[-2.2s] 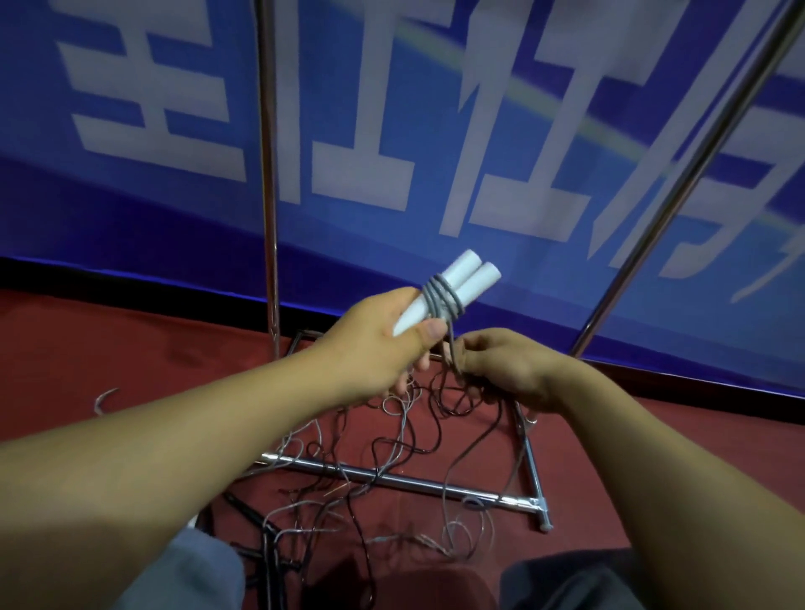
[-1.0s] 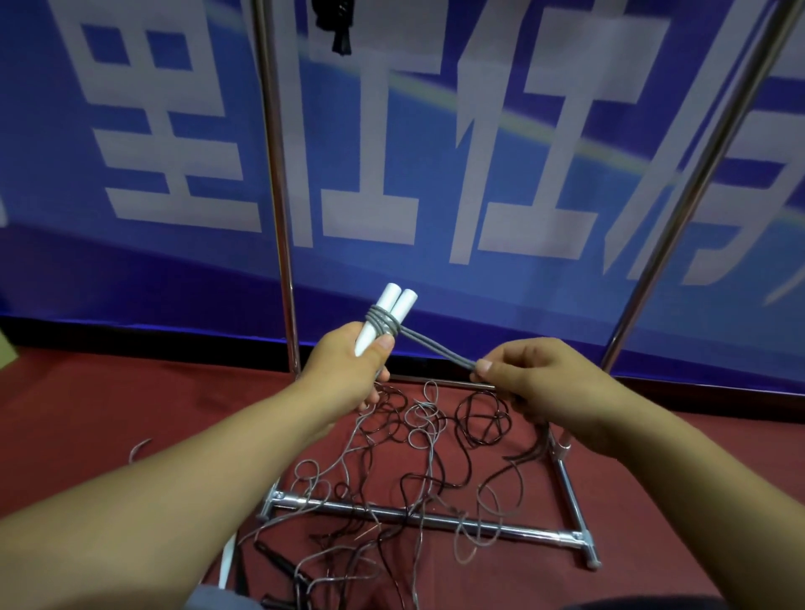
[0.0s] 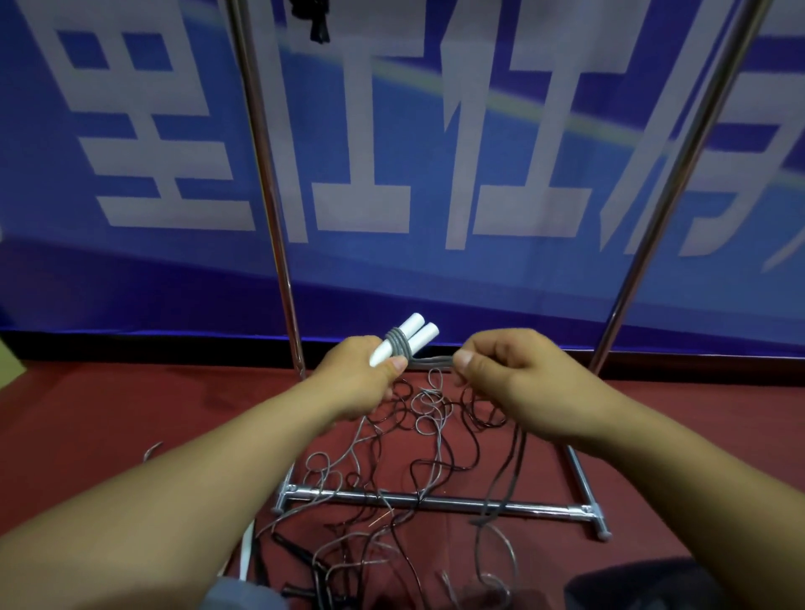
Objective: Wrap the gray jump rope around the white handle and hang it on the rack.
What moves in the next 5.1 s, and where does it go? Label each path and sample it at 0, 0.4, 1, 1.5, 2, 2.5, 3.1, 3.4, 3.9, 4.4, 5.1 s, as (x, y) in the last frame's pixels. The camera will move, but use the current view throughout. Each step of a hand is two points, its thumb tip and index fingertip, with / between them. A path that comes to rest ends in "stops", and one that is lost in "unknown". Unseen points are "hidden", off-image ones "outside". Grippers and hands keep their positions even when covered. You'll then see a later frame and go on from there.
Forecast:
gray jump rope with white handles: (399, 342) (423, 386) (465, 424) (483, 426) (505, 422) (490, 371) (414, 304) (401, 305) (392, 309) (382, 316) (441, 408)
left hand: (401, 353)/(397, 364) (418, 399)/(408, 410) (459, 440)/(447, 445) (471, 447)/(461, 443) (496, 448)/(486, 446) (486, 397)/(490, 395) (416, 321)/(419, 337) (404, 318)/(409, 337) (395, 322)/(400, 339) (383, 328)/(385, 347) (436, 423)/(428, 431)
right hand: (455, 353)/(462, 387) (462, 351)/(485, 369) (472, 343)/(500, 355) (467, 357)/(489, 365) (461, 355)/(473, 372) (466, 368)/(480, 389) (489, 314)/(483, 342) (483, 340)/(492, 340) (484, 341)/(501, 372) (469, 342)/(485, 373) (461, 354)/(475, 360)

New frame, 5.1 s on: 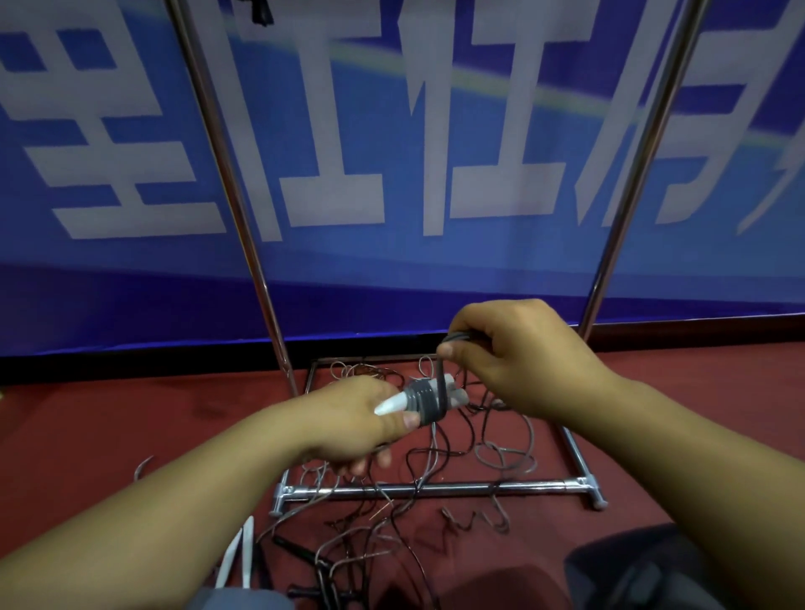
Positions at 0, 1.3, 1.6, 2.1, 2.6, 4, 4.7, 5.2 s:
gray jump rope with white handles: (423, 399) (458, 329) (424, 308) (395, 297) (394, 280) (366, 283) (389, 309) (411, 339)
left hand: (419, 414)/(412, 423) (447, 360)/(438, 358) (415, 337)/(413, 347) (390, 317)/(395, 332) (392, 298)/(404, 310) (366, 299)/(379, 312) (385, 315)/(385, 339) (405, 347)/(396, 378)
right hand: (438, 342)/(453, 347) (478, 344)/(480, 352) (463, 312)/(464, 334) (467, 337)/(460, 329) (474, 322)/(472, 330) (488, 312)/(498, 339) (465, 333)/(490, 346) (466, 342)/(496, 355)

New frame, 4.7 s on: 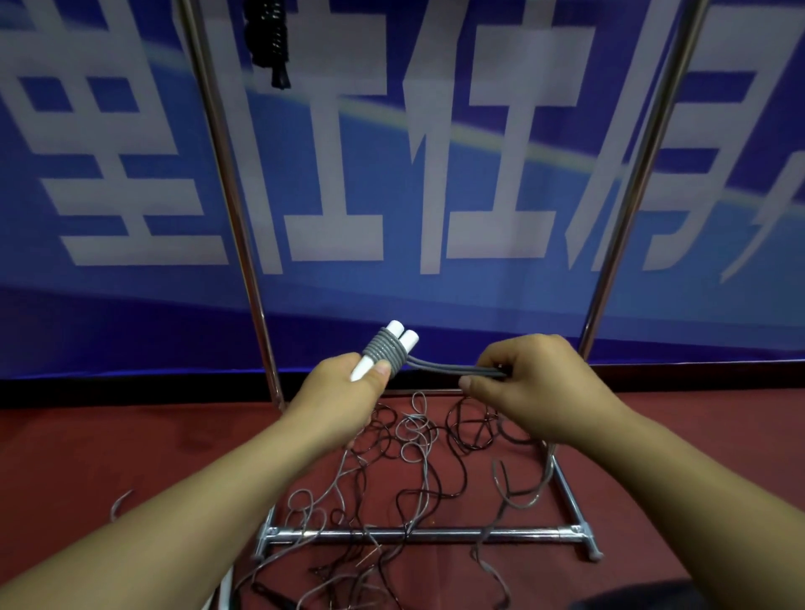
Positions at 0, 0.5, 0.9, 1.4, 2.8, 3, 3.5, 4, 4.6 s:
gray jump rope with white handles: (385, 351) (405, 381) (435, 411) (463, 436) (443, 354) (411, 327) (387, 332) (384, 326) (352, 314)
left hand: (381, 356)/(380, 380) (400, 388)/(390, 419) (427, 416)/(407, 442) (453, 453)/(424, 471) (429, 369)/(434, 405) (400, 345)/(417, 372) (380, 348)/(388, 378) (380, 339)/(392, 367) (354, 321)/(374, 341)
right hand: (458, 377)/(483, 391) (459, 387)/(488, 401) (454, 371)/(473, 371) (454, 364)/(472, 363) (441, 382)/(438, 407) (427, 362)/(430, 397) (431, 359)/(416, 302) (426, 362)/(415, 370) (416, 378)/(414, 395)

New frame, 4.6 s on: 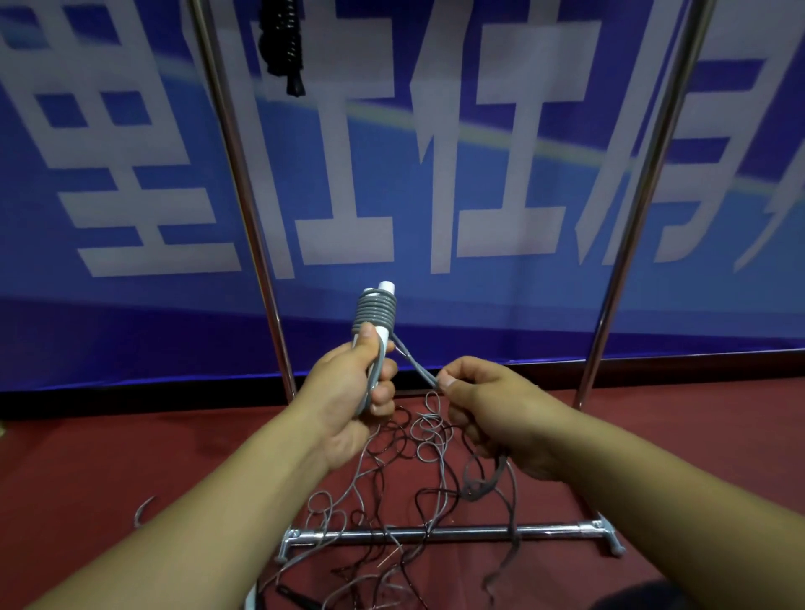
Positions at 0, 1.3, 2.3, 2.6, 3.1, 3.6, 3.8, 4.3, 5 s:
gray jump rope with white handles: (374, 316) (383, 323) (381, 332) (395, 348) (421, 392) (459, 449) (465, 461) (491, 484) (495, 421)
left hand: (376, 322)/(396, 341) (377, 341)/(375, 364) (373, 350)/(372, 375) (382, 365)/(376, 382) (406, 406)/(393, 416) (438, 458)/(418, 468) (443, 470)/(423, 475) (465, 495)/(444, 496) (463, 455)/(460, 457)
right hand: (439, 377)/(438, 393) (456, 392)/(443, 422) (406, 457)/(462, 462) (420, 438)/(475, 451) (436, 409)/(462, 438) (459, 377)/(475, 406) (459, 379)/(474, 403) (450, 399)/(466, 405) (465, 397)/(474, 403)

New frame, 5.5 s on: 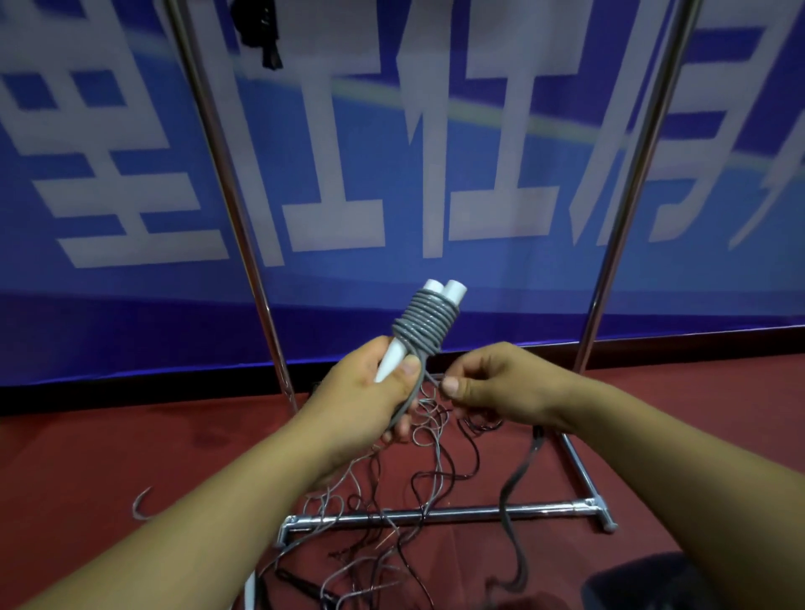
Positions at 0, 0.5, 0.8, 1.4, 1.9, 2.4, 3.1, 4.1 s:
gray jump rope with white handles: (424, 323) (406, 317) (395, 306) (388, 311) (379, 324) (376, 328) (388, 335) (396, 361)
left hand: (414, 357)/(420, 367) (399, 345)/(398, 371) (390, 337)/(389, 363) (382, 336)/(378, 360) (371, 347)/(369, 357) (364, 351)/(362, 360) (370, 359)/(368, 362) (379, 380)/(372, 384)
right hand: (438, 383)/(448, 399) (449, 381)/(443, 403) (450, 370)/(443, 375) (432, 359)/(443, 385) (437, 386)/(434, 397) (459, 389)/(470, 415) (434, 401)/(436, 428) (436, 367)/(444, 407)

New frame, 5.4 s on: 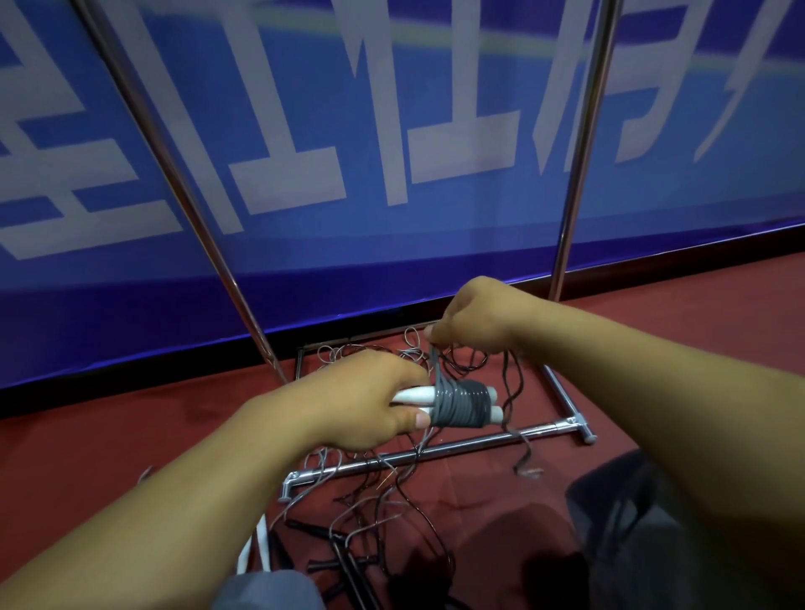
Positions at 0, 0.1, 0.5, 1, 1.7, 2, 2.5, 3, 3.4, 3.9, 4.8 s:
gray jump rope with white handles: (459, 402) (465, 403) (467, 366) (428, 278) (355, 257) (330, 261) (331, 267) (336, 270) (347, 283) (369, 298) (452, 382)
left hand: (428, 417)/(414, 413) (431, 417)/(419, 412) (430, 391)/(418, 394) (402, 318)/(408, 324) (349, 285)/(356, 300) (330, 284)/(335, 304) (330, 290)/(333, 305) (330, 296)/(328, 308) (335, 308)/(331, 314) (353, 318)/(347, 320) (428, 394)/(425, 389)
right hand: (420, 333)/(446, 342) (420, 337)/(444, 343) (427, 325)/(438, 331) (427, 323)/(436, 326) (403, 294)/(417, 316) (398, 285)/(417, 306) (410, 309)/(432, 323) (403, 325)/(422, 344) (380, 330)/(411, 349) (390, 314)/(419, 361) (433, 315)/(428, 332)

